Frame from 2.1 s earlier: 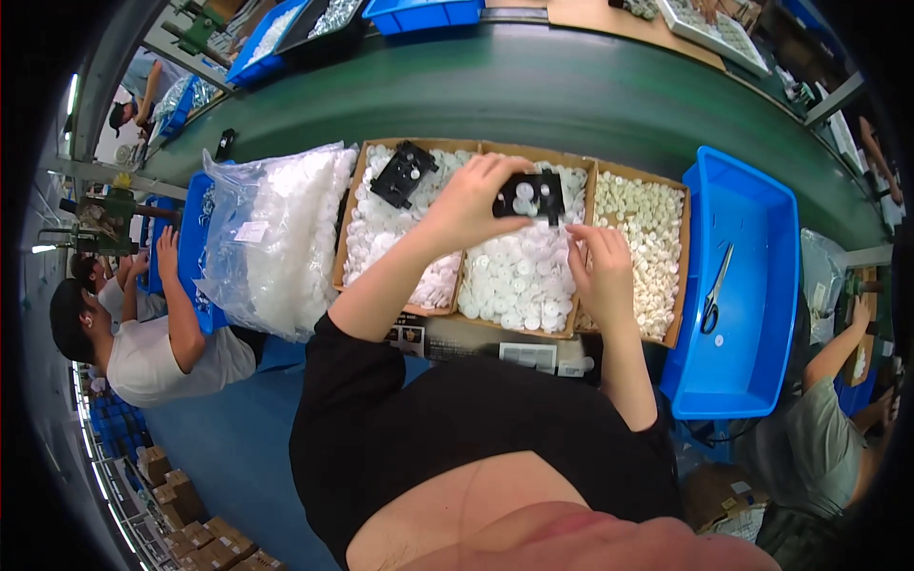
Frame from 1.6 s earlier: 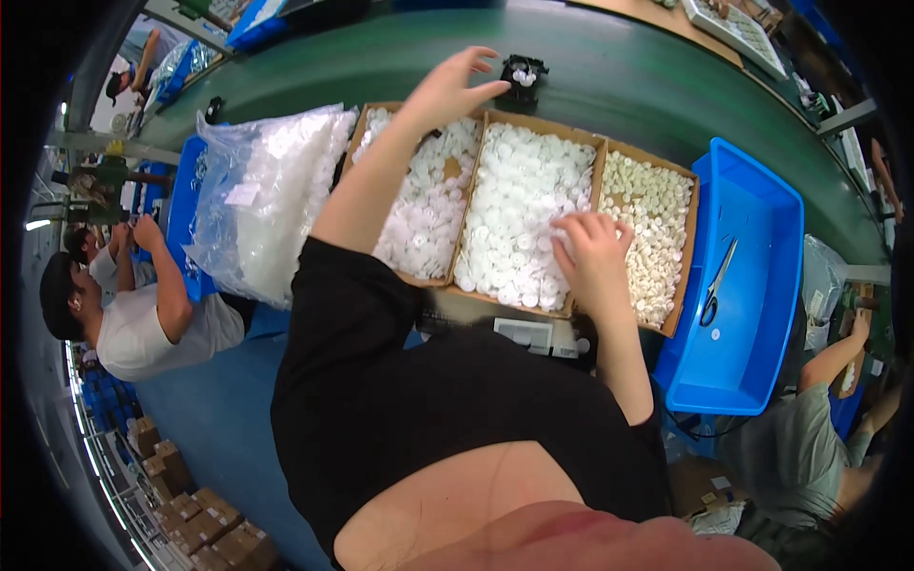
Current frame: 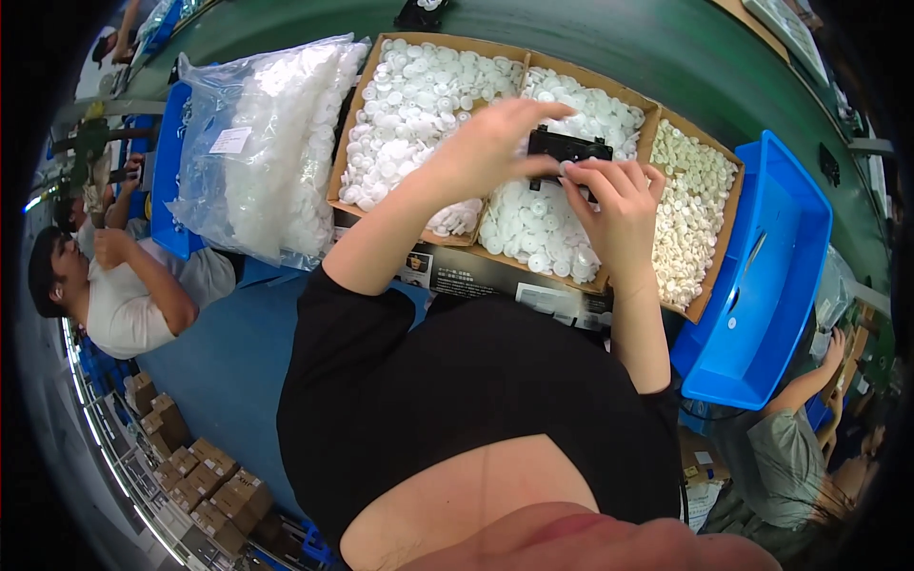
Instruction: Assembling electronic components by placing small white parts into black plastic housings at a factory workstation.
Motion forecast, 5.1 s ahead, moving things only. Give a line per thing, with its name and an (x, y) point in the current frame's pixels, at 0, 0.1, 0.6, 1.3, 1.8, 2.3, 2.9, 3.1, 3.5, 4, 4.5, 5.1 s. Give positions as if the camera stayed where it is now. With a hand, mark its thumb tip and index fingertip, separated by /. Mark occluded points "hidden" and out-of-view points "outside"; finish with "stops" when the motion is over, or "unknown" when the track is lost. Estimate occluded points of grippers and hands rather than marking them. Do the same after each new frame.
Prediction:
black plastic housing: (567, 157) (569, 167) (569, 167) (569, 167) (569, 167) (569, 167) (560, 172) (562, 171) (599, 34) (518, 21) stops
black plastic housing: (828, 164) (828, 164) (828, 164) (828, 164) (828, 164) (828, 164) (828, 164) (828, 164) (828, 164) (723, 45) (598, 160) (572, 155)
small white gear: hidden hidden (503, 104) (579, 140) (566, 158) (566, 161) (563, 169) (572, 167) hidden hidden hidden hidden
left hand: (532, 151)/(553, 103) (492, 120)/(503, 86) (501, 104)/(503, 99) (572, 150)/(583, 137) (558, 165)/(570, 154) (556, 167)/(567, 155) (557, 175)/(581, 148) (556, 194)/(589, 143) (637, 62)/(634, 21) (653, 41)/(658, 32) (545, 179)/(558, 171) (538, 182)/(556, 172)
right hand: (575, 178)/(573, 165) (575, 181)/(572, 168) (616, 188)/(616, 174) unknown

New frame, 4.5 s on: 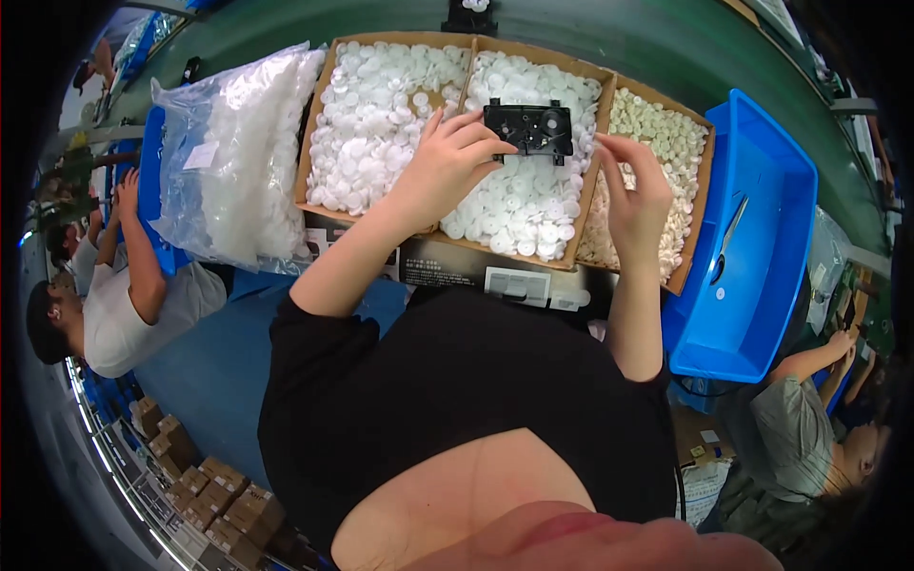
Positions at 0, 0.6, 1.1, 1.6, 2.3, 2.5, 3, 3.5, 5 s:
small white gear: hidden hidden (505, 246) (549, 147) (531, 144) (530, 140) (526, 146) (528, 144) hidden
small white gear: hidden hidden hidden (441, 133) (509, 101) (497, 96) (515, 113) (519, 115) hidden
left hand: (506, 164)/(518, 155) (500, 169)/(517, 157) (422, 136)/(425, 112) (426, 142)/(438, 129) (505, 112)/(527, 92) (494, 110)/(511, 92) (513, 122)/(529, 103) (516, 127)/(530, 106) (548, 111)/(559, 104)
right hand: (601, 156)/(605, 144) (553, 157)/(551, 146) (518, 248)/(520, 238) (552, 160)/(558, 149) (538, 153)/(540, 148) (539, 152)/(542, 151) (537, 156)/(539, 156) (537, 158)/(538, 154) (561, 136)/(559, 129)

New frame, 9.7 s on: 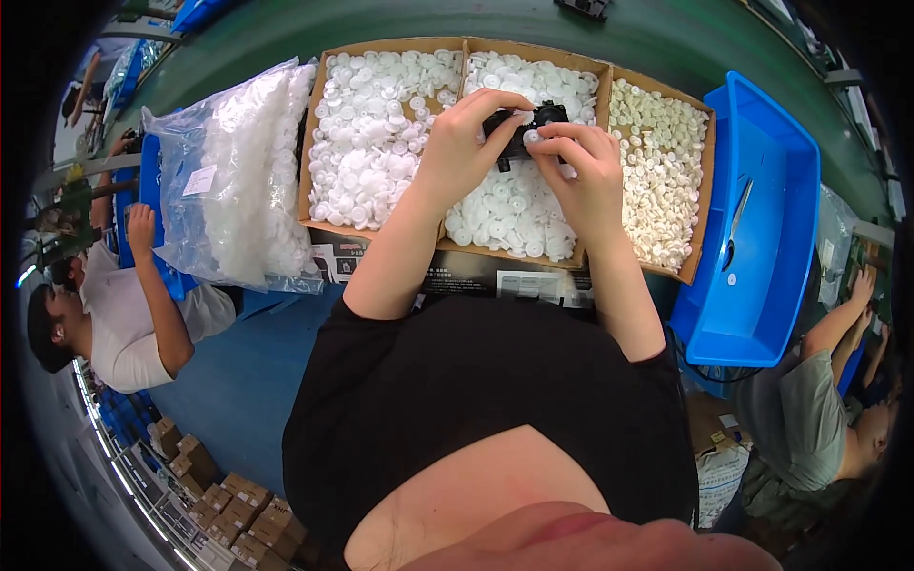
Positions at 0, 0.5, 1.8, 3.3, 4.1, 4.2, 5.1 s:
black plastic housing: (526, 134) (524, 135) (527, 134) outside (280, 7) stops
black plastic housing: (583, 6) (583, 6) (583, 6) (583, 6) (304, 14) (309, 17) (515, 159)
left hand: (521, 124)/(530, 108) (519, 125)/(530, 109) (518, 121)/(527, 106) (522, 2)/outside (321, 35)/(297, 36) (324, 40)/(299, 41) (491, 178)/(508, 121)
right hand: (538, 154)/(538, 149) (538, 152)/(535, 141) (534, 148)/(532, 136) (641, 176)/(642, 164) (631, 187)/(633, 182) (631, 185)/(632, 178) (611, 169)/(607, 149)

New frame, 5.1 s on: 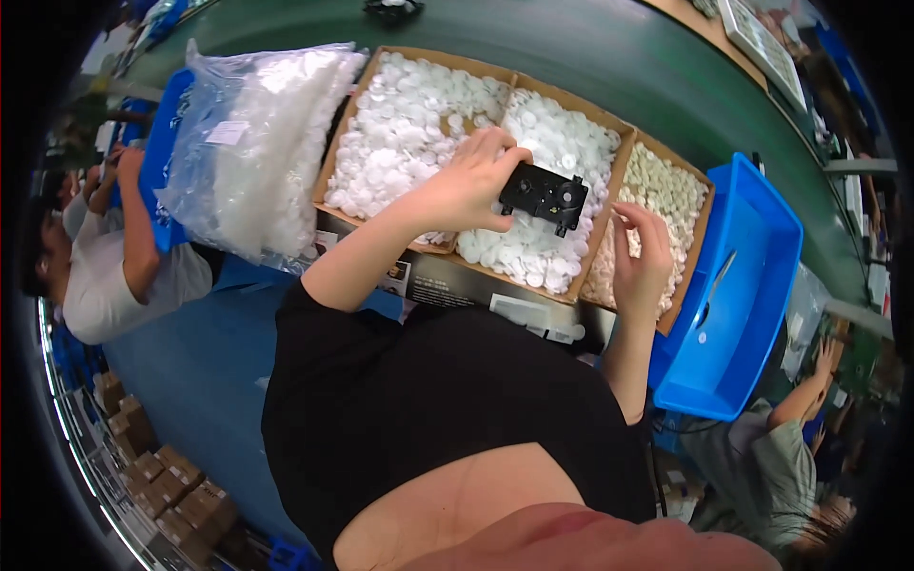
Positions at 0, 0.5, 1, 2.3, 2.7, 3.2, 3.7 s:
small white gear: hidden hidden hidden hidden hidden (532, 145) (559, 173)
left hand: (507, 208)/(537, 160) (516, 222)/(537, 170) (514, 220)/(536, 168) (500, 181)/(518, 147) (451, 122)/(465, 110) (518, 143)/(530, 136) (550, 173)/(561, 167)
right hand: (617, 222)/(619, 205) (561, 233)/(563, 217) (563, 231)/(565, 221) (593, 168)/(596, 161) (596, 162)/(600, 159) (563, 206)/(565, 204) (567, 202)/(570, 193)

